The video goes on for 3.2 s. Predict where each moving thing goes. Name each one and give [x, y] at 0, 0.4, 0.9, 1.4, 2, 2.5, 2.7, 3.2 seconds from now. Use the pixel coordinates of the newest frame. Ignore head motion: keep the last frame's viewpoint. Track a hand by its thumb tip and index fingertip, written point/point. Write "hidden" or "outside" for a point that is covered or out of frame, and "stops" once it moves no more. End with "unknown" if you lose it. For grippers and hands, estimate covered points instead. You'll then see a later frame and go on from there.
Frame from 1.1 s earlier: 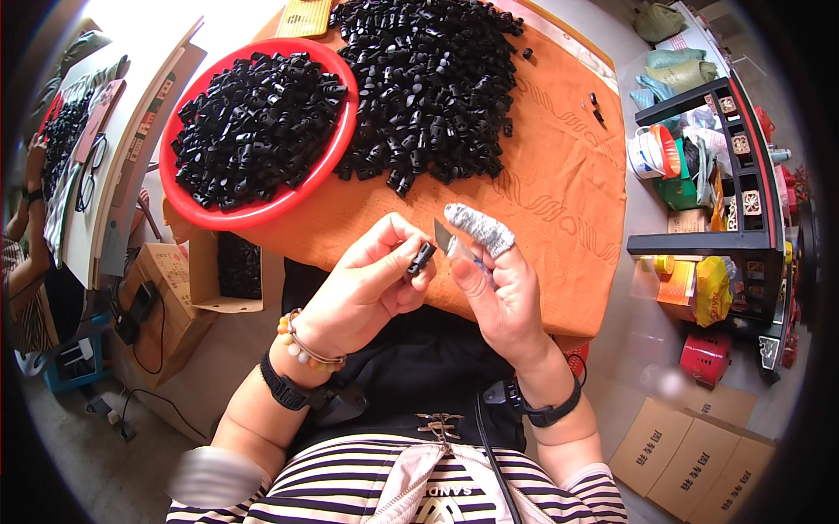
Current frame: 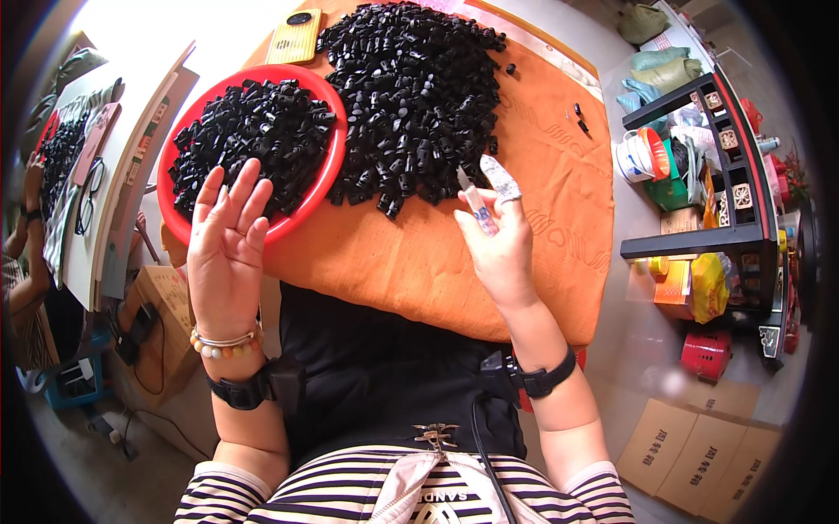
small knife with tape-wrapped handle: [477, 206] [459, 208] [445, 259] [453, 242] [442, 262] [439, 288] stops
left hand: [219, 199]/[223, 168] [346, 229]/[356, 210] [397, 251]/[415, 257] [407, 262]/[415, 263] [392, 252]/[407, 241] [391, 252]/[407, 253] [389, 253]/[407, 252] [390, 260]/[407, 255]
right hand: [461, 213]/[487, 165] [449, 217]/[467, 167] [423, 277]/[444, 194] [435, 258]/[445, 202] [445, 272]/[449, 216] [432, 295]/[425, 253] stops

